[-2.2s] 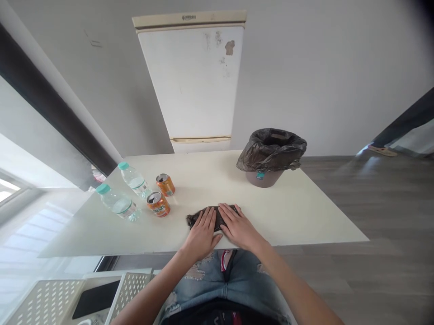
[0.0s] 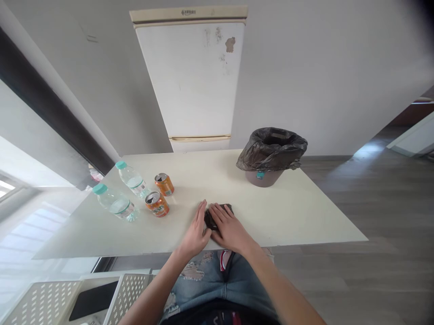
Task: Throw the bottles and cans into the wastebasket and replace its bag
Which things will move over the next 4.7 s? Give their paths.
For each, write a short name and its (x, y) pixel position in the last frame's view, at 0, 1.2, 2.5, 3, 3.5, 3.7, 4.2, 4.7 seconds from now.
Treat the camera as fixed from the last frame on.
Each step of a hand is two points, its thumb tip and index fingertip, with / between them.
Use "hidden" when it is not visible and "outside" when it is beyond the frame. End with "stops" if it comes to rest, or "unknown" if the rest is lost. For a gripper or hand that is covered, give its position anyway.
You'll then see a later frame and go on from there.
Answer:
spare black trash bag: (217, 217) (261, 212) (299, 216) stops
mauve plastic wastebasket: (268, 165) (268, 165) (266, 165) (241, 173) (214, 186) stops
translucent black bin liner: (273, 151) (273, 151) (268, 151) (241, 163) (210, 182) stops
clear plastic bottle with teal cap: (116, 203) (116, 203) (116, 203) (116, 203) (116, 203) (116, 203) (116, 203) (79, 199)
left hand: (206, 228)/(208, 204) (198, 219)/(204, 212) (198, 220)/(203, 213) (198, 220)/(204, 213) (197, 220)/(200, 213) (195, 220)/(199, 215) (115, 205)/(78, 200) (109, 199)/(75, 196)
right hand: (213, 231)/(208, 208) (263, 219)/(255, 207) (267, 154)/(273, 142) (250, 168)/(247, 168) (220, 189)/(214, 183) (230, 193)/(232, 175) (255, 198)/(255, 197) (253, 202)/(252, 201)

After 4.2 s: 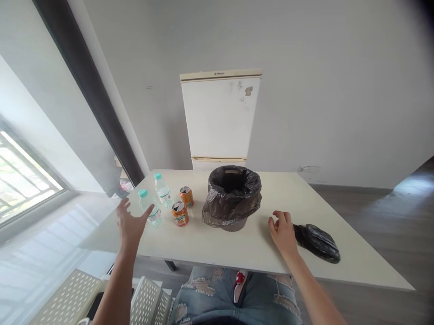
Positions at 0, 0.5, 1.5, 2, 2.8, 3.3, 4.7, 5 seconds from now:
clear plastic bottle with teal cap: (151, 209) (129, 198) (239, 177) (235, 184) (241, 188) stops
clear plastic bottle with teal cap: (163, 191) (163, 191) (163, 191) (163, 191) (161, 191) (196, 150) (230, 182) (230, 182)
orange soda can: (180, 214) (180, 214) (180, 214) (180, 214) (180, 214) (180, 214) (180, 213) (176, 191)
left hand: (151, 207)/(127, 199) (148, 201)/(126, 195) (242, 187)/(239, 178) (235, 193)/(237, 181) (163, 177)/(162, 176) (186, 133)/(188, 129) (183, 214)/(179, 203) (181, 196)/(168, 182)
right hand: (271, 218)/(271, 217) (269, 223)/(267, 222) (270, 224)/(268, 226) stops

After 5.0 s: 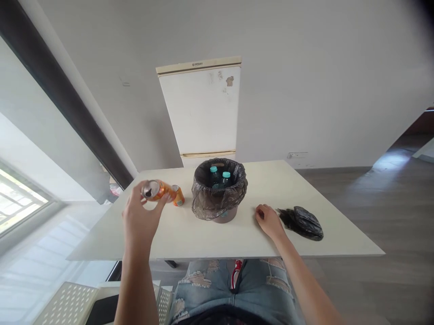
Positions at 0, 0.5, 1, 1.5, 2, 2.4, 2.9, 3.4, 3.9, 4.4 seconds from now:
translucent black bin liner: (219, 190) (219, 190) (219, 190) (219, 190) (219, 190) (219, 190) (219, 190) (216, 190) (216, 182) (221, 178)
orange soda can: (159, 191) (217, 165) hidden hidden hidden hidden hidden hidden hidden hidden
orange soda can: (178, 196) (178, 196) (178, 196) (177, 195) (185, 165) (208, 167) (215, 180) (229, 183) stops
left hand: (165, 196)/(150, 183) (216, 171)/(209, 154) (181, 177)/(178, 175) (180, 194)/(172, 188) (186, 169)/(163, 152) (212, 171)/(199, 158) (218, 176)/(212, 172) (190, 195)/(190, 204) (179, 187)/(183, 188) (182, 181)/(165, 165)
right hand: (259, 214)/(258, 215) (260, 213)/(258, 215) (260, 214)/(258, 215) (260, 214)/(257, 215) (260, 214)/(257, 215) (260, 214)/(258, 215) (260, 214)/(258, 216) (257, 210)/(257, 212) (248, 171)/(245, 176) (269, 169)/(271, 157)

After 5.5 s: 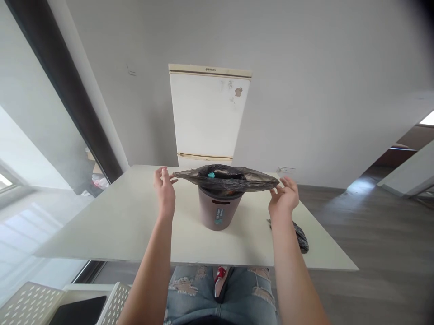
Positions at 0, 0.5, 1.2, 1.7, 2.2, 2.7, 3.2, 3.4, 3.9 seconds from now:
left hand: (166, 169)/(172, 169) (200, 172)/(202, 170) (169, 171)/(181, 168) (193, 162)/(199, 169) (218, 163)/(219, 159) (219, 147)/(223, 161) (226, 167)/(223, 168) (218, 164)/(221, 172) (225, 166)/(225, 164)
right hand: (281, 187)/(284, 181) (260, 174)/(259, 174) (272, 175)/(271, 171) (268, 168)/(262, 173) (241, 163)/(240, 161) (227, 160)/(228, 160) (222, 161)/(228, 167) (230, 157)/(233, 165) (219, 170)/(225, 172)

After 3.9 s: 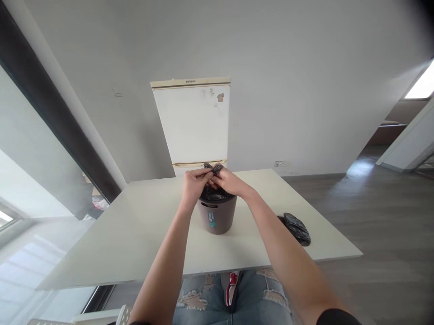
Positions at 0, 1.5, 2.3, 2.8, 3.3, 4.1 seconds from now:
translucent black bin liner: (216, 188) (211, 188) (214, 187) (213, 188) (210, 184) (278, 141)
left hand: (214, 172)/(214, 170) (206, 168)/(205, 180) (204, 173)/(203, 171) (194, 178)/(189, 174) (181, 180)/(184, 178) (193, 210)/(194, 205)
right hand: (208, 177)/(214, 179) (217, 179)/(212, 178) (225, 175)/(224, 180) (232, 179)/(233, 186) (207, 164)/(212, 173) (329, 82)/(319, 92)

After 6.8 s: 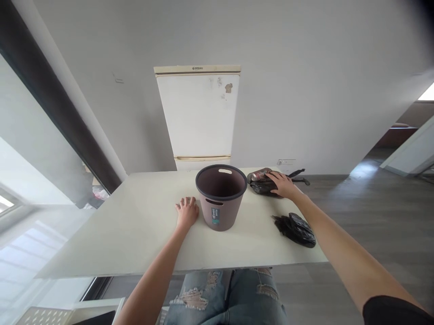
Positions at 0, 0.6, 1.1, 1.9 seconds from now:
spare black trash bag: (296, 229) (285, 233) (241, 219) (200, 288)
left hand: (194, 205)/(194, 200) (195, 206)/(195, 201) (182, 210)/(191, 207) (210, 252)/(219, 257)
right hand: (270, 190)/(266, 174) (285, 230)/(286, 227) (259, 217)/(256, 208) (217, 271)/(220, 275)

